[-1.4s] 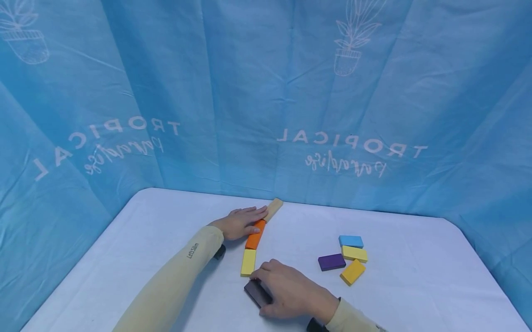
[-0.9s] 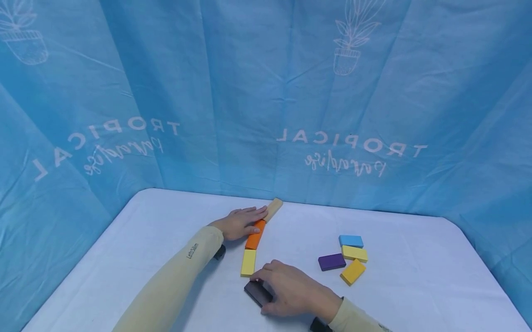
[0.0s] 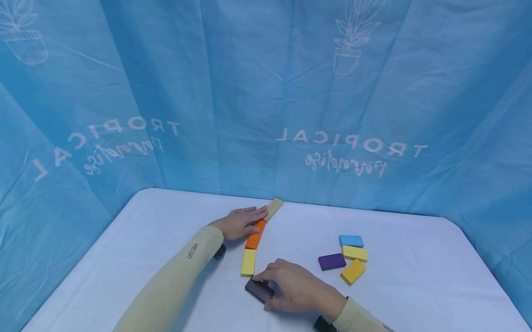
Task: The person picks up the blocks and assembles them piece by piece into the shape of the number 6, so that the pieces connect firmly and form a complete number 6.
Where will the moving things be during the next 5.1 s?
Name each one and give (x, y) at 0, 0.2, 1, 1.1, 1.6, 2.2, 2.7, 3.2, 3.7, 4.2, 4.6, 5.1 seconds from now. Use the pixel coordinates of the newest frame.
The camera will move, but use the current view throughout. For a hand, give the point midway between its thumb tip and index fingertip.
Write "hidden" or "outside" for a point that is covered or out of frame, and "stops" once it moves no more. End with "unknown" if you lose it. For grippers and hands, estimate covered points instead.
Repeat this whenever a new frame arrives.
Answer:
right hand: (252, 292) (253, 291) (272, 274) (276, 271) (298, 258) (323, 252) (328, 252) (328, 258) (324, 262) (323, 262) (320, 261) (313, 262)

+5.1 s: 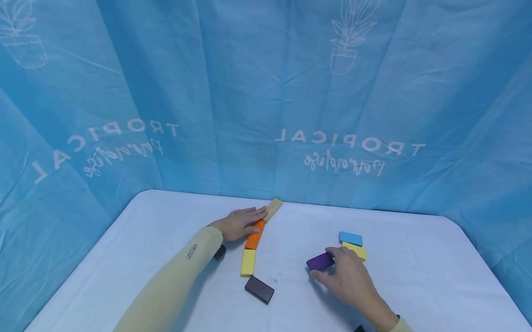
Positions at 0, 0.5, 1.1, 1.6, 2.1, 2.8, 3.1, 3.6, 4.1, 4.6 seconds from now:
purple block: (320, 262) (312, 267) (304, 276) (297, 282) (293, 287) (290, 289) stops
right hand: (313, 261) (304, 266) (296, 276) (290, 284) (286, 287) stops

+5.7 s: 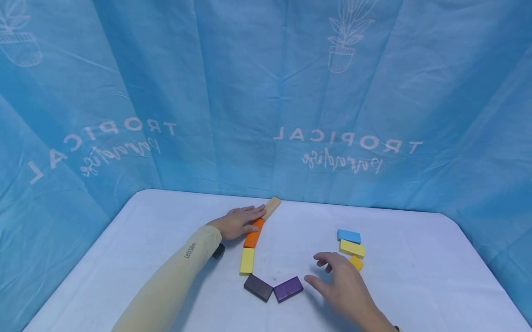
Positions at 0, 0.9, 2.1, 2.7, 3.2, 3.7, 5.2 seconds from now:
golden yellow block: (357, 264) (357, 264) (357, 264) (351, 268) (351, 267) (347, 267) (323, 263)
right hand: (303, 267) (329, 258) (345, 259) (343, 267) (343, 267) (340, 266) (315, 264)

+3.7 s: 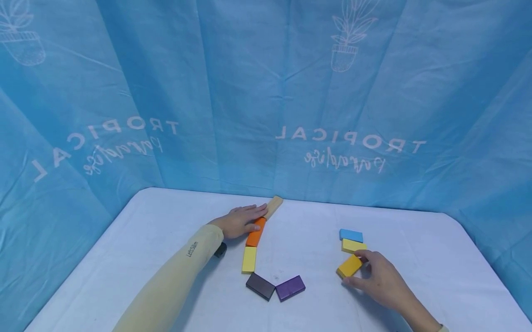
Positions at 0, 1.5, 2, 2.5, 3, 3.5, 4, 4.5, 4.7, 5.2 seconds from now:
golden yellow block: (349, 267) (325, 263) (318, 264) (314, 265) (311, 266) stops
right hand: (342, 266) (317, 263) (310, 264) (307, 264) (303, 266) (301, 268) (300, 268) (301, 268) (301, 268) (308, 263)

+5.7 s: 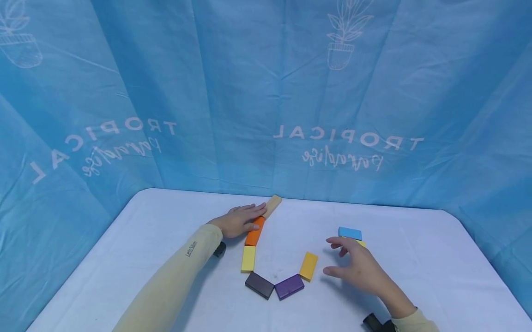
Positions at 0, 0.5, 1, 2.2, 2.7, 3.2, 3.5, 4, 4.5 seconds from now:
pale yellow block: (362, 243) (362, 243) (362, 243) (352, 243) (352, 244) (354, 248) (353, 247) (353, 249) (347, 247)
right hand: (318, 254) (329, 246) (341, 238) (346, 241) (347, 242) (349, 246) (349, 248) (348, 249) (340, 247)

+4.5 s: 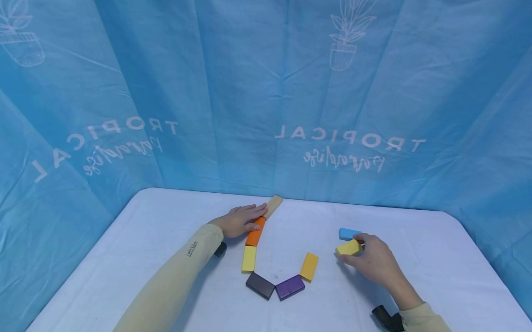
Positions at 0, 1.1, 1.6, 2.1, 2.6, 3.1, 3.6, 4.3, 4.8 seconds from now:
pale yellow block: (348, 248) (334, 239) (328, 237) (322, 236) (317, 236) (315, 238) stops
right hand: (341, 247) (326, 237) (320, 235) (315, 234) (310, 235) (307, 238) stops

